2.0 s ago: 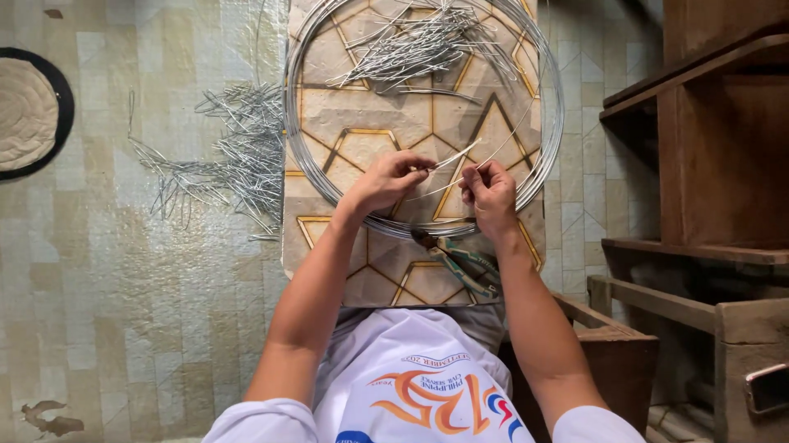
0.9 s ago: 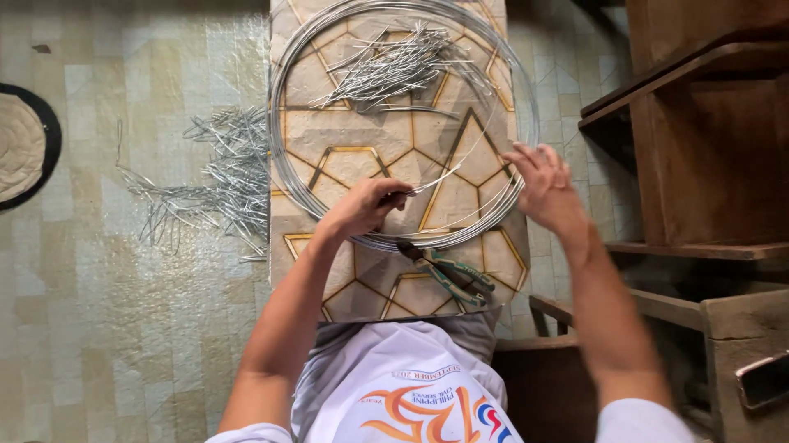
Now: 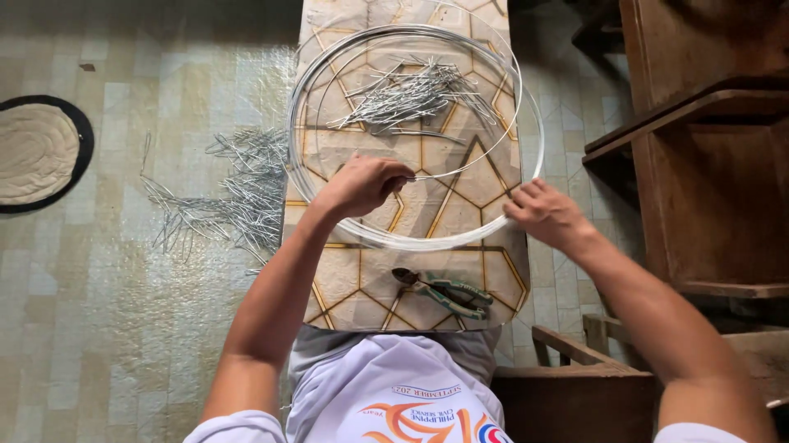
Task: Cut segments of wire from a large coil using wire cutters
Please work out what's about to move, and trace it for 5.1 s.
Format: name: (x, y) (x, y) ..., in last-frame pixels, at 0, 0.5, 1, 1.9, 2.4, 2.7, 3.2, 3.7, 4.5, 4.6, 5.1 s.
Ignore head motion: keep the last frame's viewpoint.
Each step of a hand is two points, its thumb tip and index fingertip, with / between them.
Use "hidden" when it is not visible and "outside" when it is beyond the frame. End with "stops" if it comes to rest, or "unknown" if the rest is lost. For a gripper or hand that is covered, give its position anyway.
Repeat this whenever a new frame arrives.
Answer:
large coil of silver wire: (415, 138) (402, 128) (396, 133) (392, 135) (388, 133) (389, 134) (388, 132) (388, 131) (394, 130) (394, 129) (386, 132)
small bunch of short wire segments: (419, 178) (415, 178) (400, 200) (356, 159) (379, 181) stops
left hand: (404, 180)/(407, 184) (392, 180)/(391, 185) (390, 198)/(388, 205) (340, 155)/(337, 147) (369, 172)/(365, 159) (372, 173)/(373, 158) (372, 171)/(375, 159) (371, 171)/(375, 162) (373, 172)/(377, 165) (372, 172)/(376, 165) (366, 166)/(369, 161)
right hand: (516, 211)/(512, 207) (423, 247)/(423, 240) (425, 211)/(421, 206) (430, 212)/(427, 211) (429, 199)/(429, 197) (428, 199)/(429, 198) (427, 197)/(428, 196) (427, 197)/(428, 195) (425, 199)/(427, 197) (425, 199)/(427, 197) (415, 205)/(424, 188)

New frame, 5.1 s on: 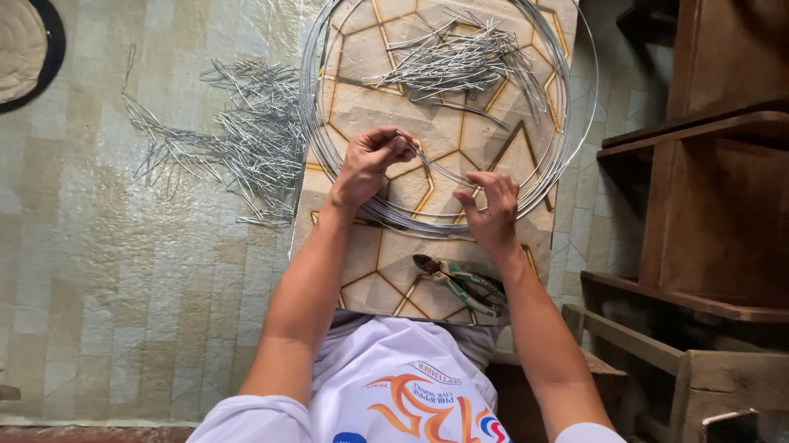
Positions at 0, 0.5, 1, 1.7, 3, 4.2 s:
large coil of silver wire: (435, 105) (444, 107) (452, 106) (433, 104) (446, 106) (447, 104)
left hand: (406, 140)/(410, 134) (401, 138)/(405, 133) (403, 143)/(407, 138) (406, 142)/(415, 138) (401, 137)/(406, 136) (460, 180)/(462, 172)

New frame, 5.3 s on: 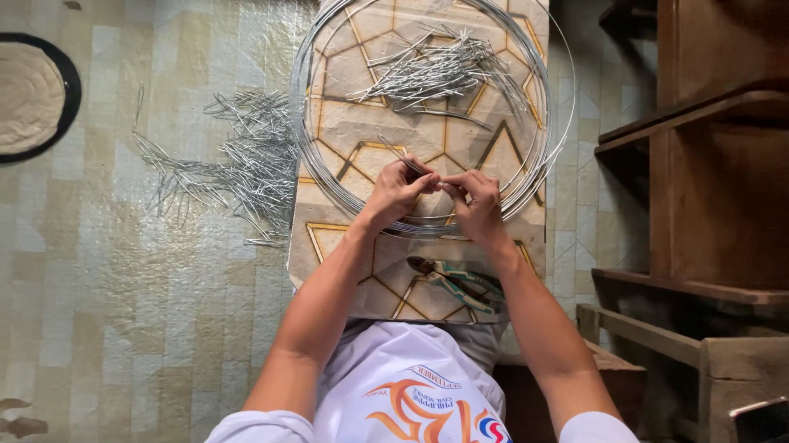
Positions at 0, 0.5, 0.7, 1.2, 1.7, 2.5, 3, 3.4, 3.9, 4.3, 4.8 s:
small bunch of short wire segments: (406, 160) (407, 162) (409, 163) (406, 163) (401, 161) (404, 163) (420, 170) (434, 165) (407, 150) stops
left hand: (437, 176)/(437, 173) (441, 177)/(438, 175) (444, 180)/(440, 175) (436, 177)/(433, 172) (433, 176)/(430, 173) (437, 177)/(435, 173) (441, 181)/(437, 182) (437, 178)/(439, 180) (392, 180)/(398, 154) (447, 192)/(454, 185) (449, 190)/(448, 190)
right hand: (442, 186)/(443, 182) (449, 188)/(445, 184) (450, 189)/(446, 185) (454, 191)/(448, 184) (453, 187)/(446, 183) (457, 190)/(449, 189) (453, 184)/(447, 183) (451, 185)/(445, 185) (451, 189)/(445, 184) (456, 190)/(457, 182) (457, 190)/(459, 182)

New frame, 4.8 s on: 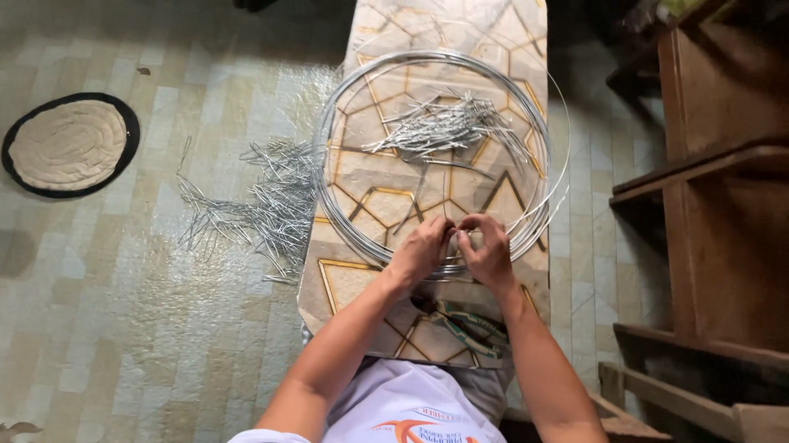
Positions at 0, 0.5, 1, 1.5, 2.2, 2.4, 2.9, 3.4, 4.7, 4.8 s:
right hand: (462, 231)/(463, 224) (462, 213)/(525, 216) (436, 217)/(491, 219) (441, 216)/(485, 221) (445, 213)/(463, 218) (445, 213)/(462, 217) (451, 213)/(461, 220) (456, 212)/(458, 219) (484, 203)/(490, 207) (484, 205)/(490, 207)

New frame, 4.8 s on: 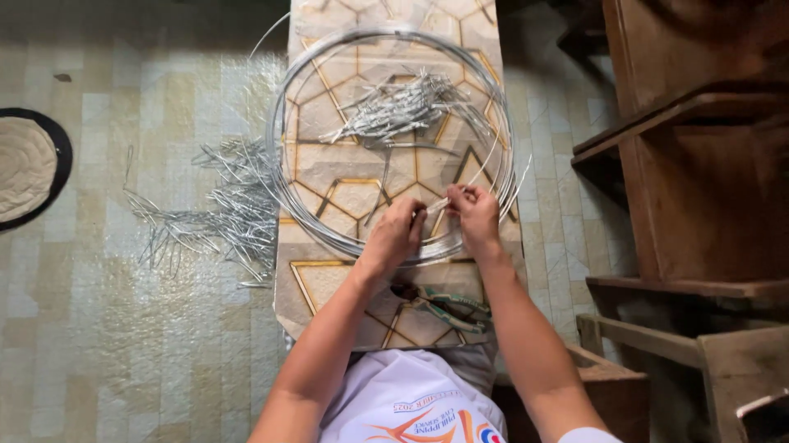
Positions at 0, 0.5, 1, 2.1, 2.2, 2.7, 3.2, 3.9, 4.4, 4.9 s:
left hand: (427, 214)/(424, 209) (443, 218)/(437, 214) (440, 219)/(429, 214) (437, 215)/(433, 209) (439, 214)/(432, 211) (431, 215)/(425, 216) (437, 216)/(431, 214) (425, 216)/(424, 211) (426, 218)/(429, 214) (425, 225)/(429, 221)
right hand: (450, 185)/(456, 186) (448, 191)/(456, 191) (449, 192)/(456, 193) (440, 193)/(443, 199) (440, 194)/(444, 200) (447, 192)/(447, 191) (447, 193)/(450, 190) stops

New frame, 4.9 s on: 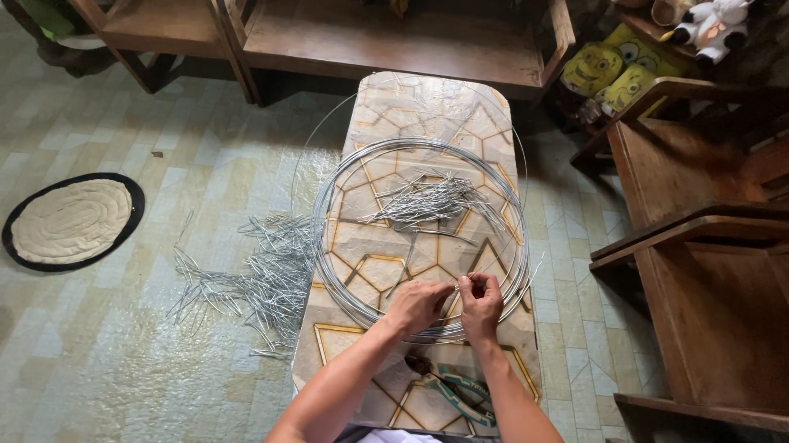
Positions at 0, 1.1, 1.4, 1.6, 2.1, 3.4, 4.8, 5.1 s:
small bunch of short wire segments: (408, 260) (408, 260) (408, 260) (408, 260) (408, 260) (408, 260) (412, 261) (408, 237)
left hand: (443, 303)/(447, 299) (444, 302)/(449, 294) (446, 299)/(449, 296) (442, 299)/(444, 293) (450, 299)/(450, 292) (449, 300)/(444, 297) (411, 258)/(413, 254) (423, 237)/(426, 229)
right hand: (463, 276)/(471, 277) (471, 269)/(465, 282) (469, 267)/(464, 281) (468, 262)/(465, 278) (475, 278)/(488, 257) (468, 278)/(478, 256) (458, 290)/(456, 290) (458, 290)/(457, 289)

